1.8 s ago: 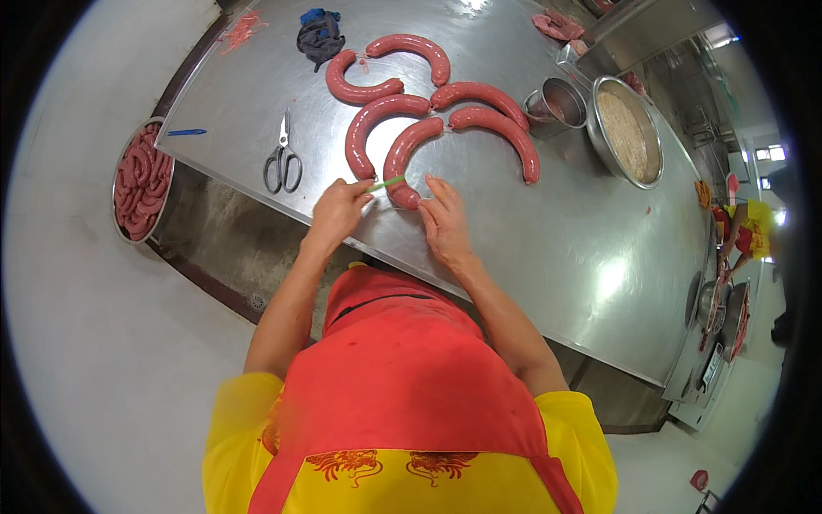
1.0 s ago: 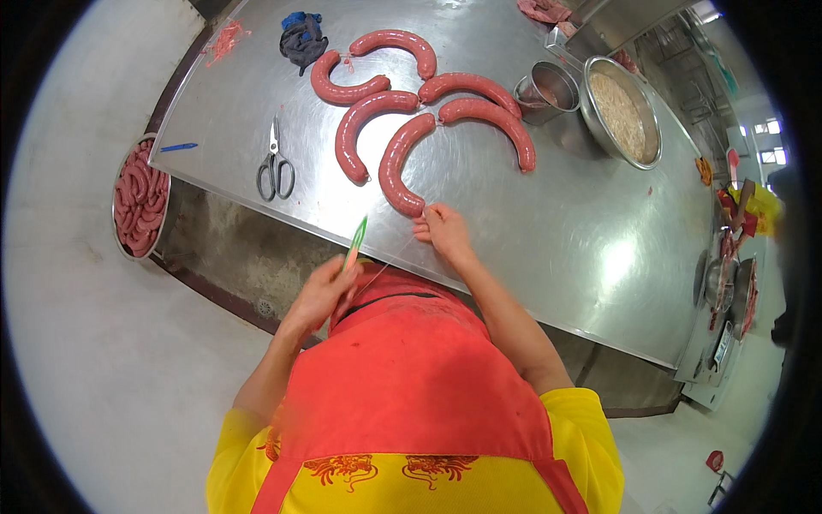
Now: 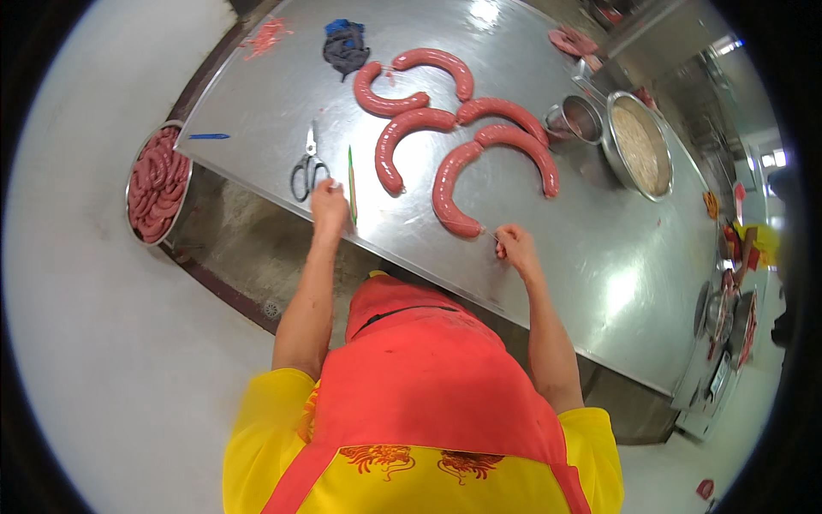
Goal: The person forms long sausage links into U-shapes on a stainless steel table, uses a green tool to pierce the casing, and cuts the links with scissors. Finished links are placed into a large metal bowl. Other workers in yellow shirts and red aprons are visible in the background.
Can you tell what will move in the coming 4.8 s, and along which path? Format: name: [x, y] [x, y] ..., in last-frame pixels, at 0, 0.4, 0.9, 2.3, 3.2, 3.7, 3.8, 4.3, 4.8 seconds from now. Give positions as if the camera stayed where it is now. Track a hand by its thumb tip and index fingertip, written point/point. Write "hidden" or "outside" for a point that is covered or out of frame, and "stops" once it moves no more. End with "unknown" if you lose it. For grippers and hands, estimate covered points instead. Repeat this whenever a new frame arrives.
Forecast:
black-handled scissors: [310, 163] [313, 163] [443, 245] [480, 266] [310, 165] [292, 137] [296, 127] [291, 145] [291, 145]
string of linked sausages: [455, 128] [459, 128] [457, 133] [470, 141] [476, 143] [460, 139] [460, 135] [456, 128] [453, 120]
left hand: [336, 182]/[334, 180] [317, 176]/[304, 161] [423, 269]/[435, 261] [463, 284]/[471, 277] [313, 175]/[304, 159] [285, 151]/[278, 137] [292, 141]/[284, 128] [391, 92]/[371, 75] [389, 88]/[379, 82]
right hand: [501, 233]/[498, 237] [455, 234]/[456, 223] [484, 264]/[488, 258] [503, 283]/[503, 280] [470, 230]/[476, 219] [477, 206]/[486, 205] [475, 187]/[489, 190] [468, 135]/[465, 148] [451, 113]/[453, 119]

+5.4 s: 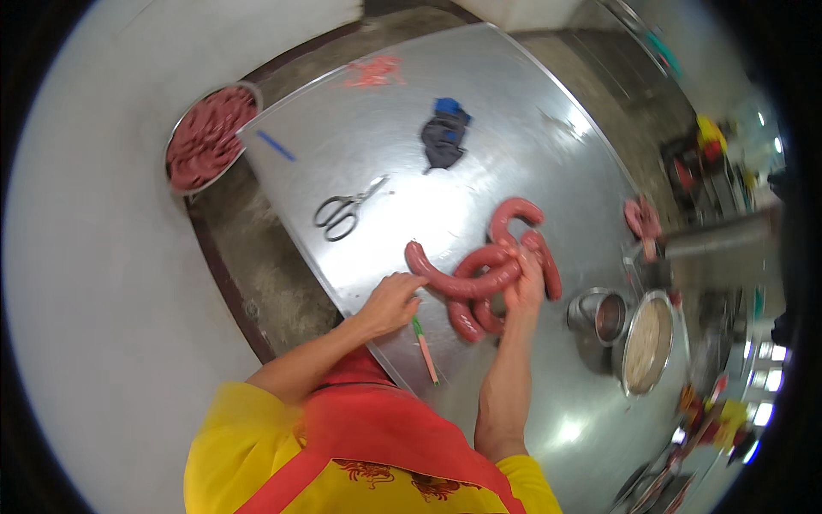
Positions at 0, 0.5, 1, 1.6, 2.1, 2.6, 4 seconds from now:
string of linked sausages: [495, 270] [449, 253] [243, 172] [179, 156] [160, 136] [176, 155] [174, 108]
left hand: [415, 299]/[424, 280] [250, 316]/[251, 316] [234, 300]/[238, 298] [197, 298]/[203, 300] [174, 191]/[187, 198] [163, 162]/[178, 167] [201, 168]/[195, 172]
right hand: [523, 250]/[516, 245] [505, 239]/[497, 222] [245, 120]/[254, 104] [183, 145]/[184, 147] [161, 131]/[161, 130] [180, 158]/[183, 156] [178, 86]/[182, 90]

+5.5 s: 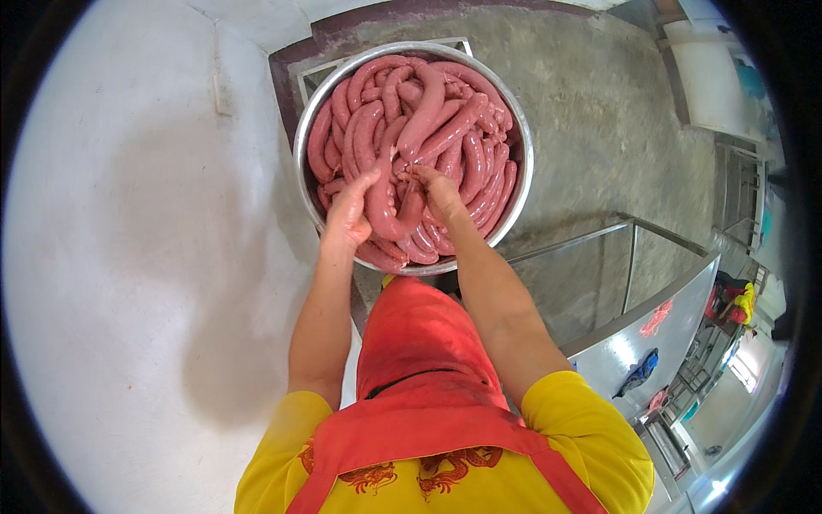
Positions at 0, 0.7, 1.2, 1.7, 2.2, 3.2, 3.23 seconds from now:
string of linked sausages: [405, 167] [407, 144] [402, 140] [400, 151] [405, 159] [418, 168] [418, 168]
left hand: [378, 169]/[387, 174] [418, 207]/[394, 185] [412, 213]/[384, 188] [437, 204]/[424, 199] [396, 226]/[385, 213] [388, 241]/[386, 230] [400, 238]/[398, 228]
right hand: [416, 170]/[405, 167] [431, 125]/[445, 122] [446, 157]/[454, 153] [429, 192]/[429, 195] [475, 200]/[472, 177] [494, 335]/[498, 328] [503, 341]/[507, 333]

